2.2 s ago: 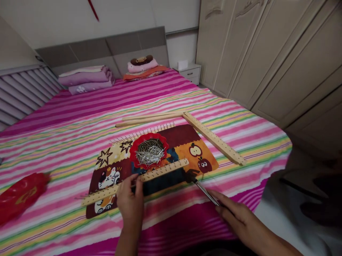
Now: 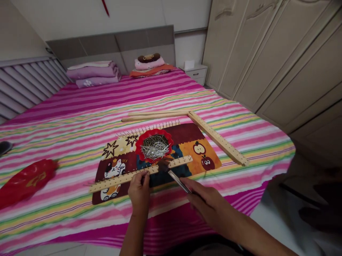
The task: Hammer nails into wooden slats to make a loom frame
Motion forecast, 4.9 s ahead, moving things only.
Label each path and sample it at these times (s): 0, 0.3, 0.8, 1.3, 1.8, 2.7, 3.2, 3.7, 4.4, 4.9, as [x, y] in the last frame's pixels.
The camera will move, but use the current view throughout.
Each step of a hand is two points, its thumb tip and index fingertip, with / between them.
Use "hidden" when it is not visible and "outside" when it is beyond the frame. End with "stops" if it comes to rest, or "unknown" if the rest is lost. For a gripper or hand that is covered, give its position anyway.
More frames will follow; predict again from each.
claw hammer: [180, 182] [160, 180] [201, 188] [207, 186] [208, 187] [207, 188] [208, 188] [206, 190] [153, 188] [206, 201]
metal nail: hidden hidden hidden hidden [138, 154] [136, 173] [142, 171] [143, 171] [139, 175] hidden
left hand: [147, 173]/[148, 173] [147, 174]/[148, 175] [146, 175]/[145, 173] [144, 154]/[146, 156] [141, 156]/[141, 158] [137, 176]/[135, 172] [142, 172]/[142, 170] [143, 171]/[143, 172] [141, 175]/[144, 177] [94, 195]/[86, 194]
right hand: [189, 194]/[177, 179] [169, 190]/[156, 176] [210, 201]/[198, 183] [214, 198]/[205, 181] [215, 199]/[204, 181] [216, 199]/[205, 183] [214, 199]/[205, 183] [212, 201]/[202, 184] [162, 196]/[151, 187] [214, 215]/[204, 196]

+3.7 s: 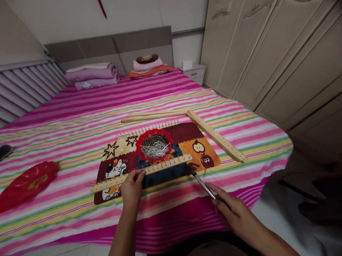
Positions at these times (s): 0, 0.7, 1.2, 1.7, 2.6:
claw hammer: [205, 187] [154, 186] [206, 197] [201, 208] [213, 193]
wooden slat with holes and nails: [145, 171] [145, 171] [147, 171] [152, 167] [167, 160]
left hand: [144, 171]/[143, 172] [142, 175]/[144, 176] [96, 195]/[88, 195] [109, 187]/[108, 185] [129, 201]/[119, 188]
right hand: [211, 198]/[201, 182] [163, 194]/[151, 185] [213, 211]/[203, 193] [211, 224]/[199, 206] [221, 204]/[212, 190]

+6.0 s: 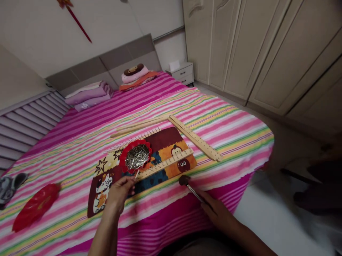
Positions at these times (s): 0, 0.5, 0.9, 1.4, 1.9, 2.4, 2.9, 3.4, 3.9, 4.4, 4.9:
claw hammer: [194, 193] [196, 195] [194, 194] [194, 195] [193, 195] [156, 181] [166, 192] [183, 199] stops
metal nail: [137, 174] [148, 185] [141, 186] [144, 171] [148, 170] [148, 172] hidden hidden hidden hidden hidden
metal nail: hidden hidden hidden hidden hidden hidden hidden hidden [129, 166] [143, 172] [145, 173]
left hand: [136, 179]/[135, 180] [147, 189]/[145, 193] [143, 190]/[142, 188] [144, 173]/[144, 172] [148, 172]/[149, 172] [148, 174]/[151, 174] [147, 176]/[149, 173] [132, 162]/[134, 163] [129, 168]/[129, 167] [143, 173]/[143, 173] [145, 175]/[147, 173]
right hand: [201, 203]/[193, 188] [201, 203]/[192, 189] [201, 203]/[192, 189] [200, 205]/[191, 192] [199, 206]/[191, 192] [162, 192]/[156, 179] [173, 203]/[165, 187] [187, 208]/[183, 197] [189, 208]/[185, 198] [190, 209]/[185, 199] [185, 210]/[183, 199]

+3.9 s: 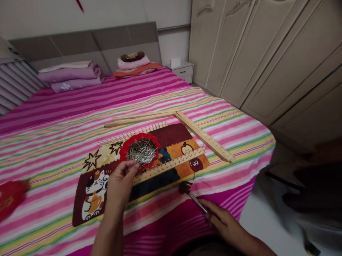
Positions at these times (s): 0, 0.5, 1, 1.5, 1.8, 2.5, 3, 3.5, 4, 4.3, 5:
claw hammer: [198, 203] [198, 203] [199, 204] [168, 184] [184, 194] [200, 201] stops
metal nail: [138, 163] [151, 170] [154, 171] [154, 172] hidden hidden hidden hidden hidden hidden hidden
metal nail: hidden hidden hidden hidden hidden hidden [131, 158] [125, 161] [146, 173] stops
left hand: [139, 164]/[137, 164] [152, 172]/[150, 171] [154, 173]/[155, 172] [154, 175]/[156, 174] [155, 175]/[156, 173] [133, 160]/[135, 161] [134, 159]/[132, 158] [130, 160]/[126, 155] [147, 178]/[144, 173] [147, 175]/[146, 172] [149, 173]/[147, 174]
right hand: [205, 212]/[196, 200] [206, 213]/[196, 201] [204, 215]/[196, 201] [177, 196]/[166, 183] [193, 206]/[182, 190] [208, 208]/[201, 198] stops

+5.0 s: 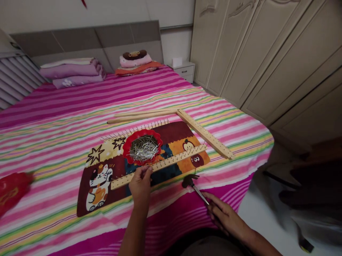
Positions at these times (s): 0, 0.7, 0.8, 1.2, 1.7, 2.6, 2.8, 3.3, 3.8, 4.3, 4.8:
claw hammer: [201, 196] [167, 174] [167, 179] [191, 197] [198, 196] [198, 196] [198, 196] [198, 196] [198, 197] [193, 196] [161, 180]
left hand: [151, 167]/[149, 168] [152, 169]/[155, 170] [152, 170]/[155, 170] [151, 171]/[152, 169] [138, 155]/[136, 158] [137, 157]/[136, 159] [136, 156]/[136, 158] [143, 170]/[139, 171] [146, 171]/[145, 171] [147, 172]/[148, 172] [147, 173]/[148, 172]
right hand: [207, 203]/[200, 193] [176, 186]/[165, 173] [176, 189]/[165, 178] [199, 208]/[188, 193] [205, 202]/[198, 193] [204, 202]/[197, 193] [204, 202]/[197, 192] [204, 203]/[196, 193] [204, 203]/[197, 193] [200, 207]/[192, 193] [169, 190]/[159, 178]

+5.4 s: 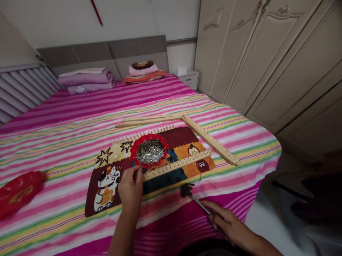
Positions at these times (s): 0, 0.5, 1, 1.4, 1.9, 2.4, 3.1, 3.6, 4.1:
claw hammer: [199, 203] [201, 203] [201, 203] [201, 202] [202, 203] [201, 202] [187, 199] [162, 187] [203, 202]
metal nail: hidden hidden [146, 159] [140, 169] [145, 177] [146, 173] [148, 174] [147, 177] hidden
left hand: [139, 169]/[140, 167] [154, 159]/[156, 157] [145, 158]/[145, 158] [141, 175]/[139, 171] [147, 177]/[144, 177] [145, 175]/[145, 174] [148, 178]/[150, 177] [146, 179]/[150, 181] [138, 165]/[140, 163]
right hand: [207, 212]/[198, 201] [209, 209]/[200, 199] [208, 208]/[200, 200] [208, 209]/[200, 199] [209, 211]/[200, 200] [208, 210]/[200, 200] [196, 211]/[185, 195] [171, 196]/[159, 188] [210, 209]/[202, 199]

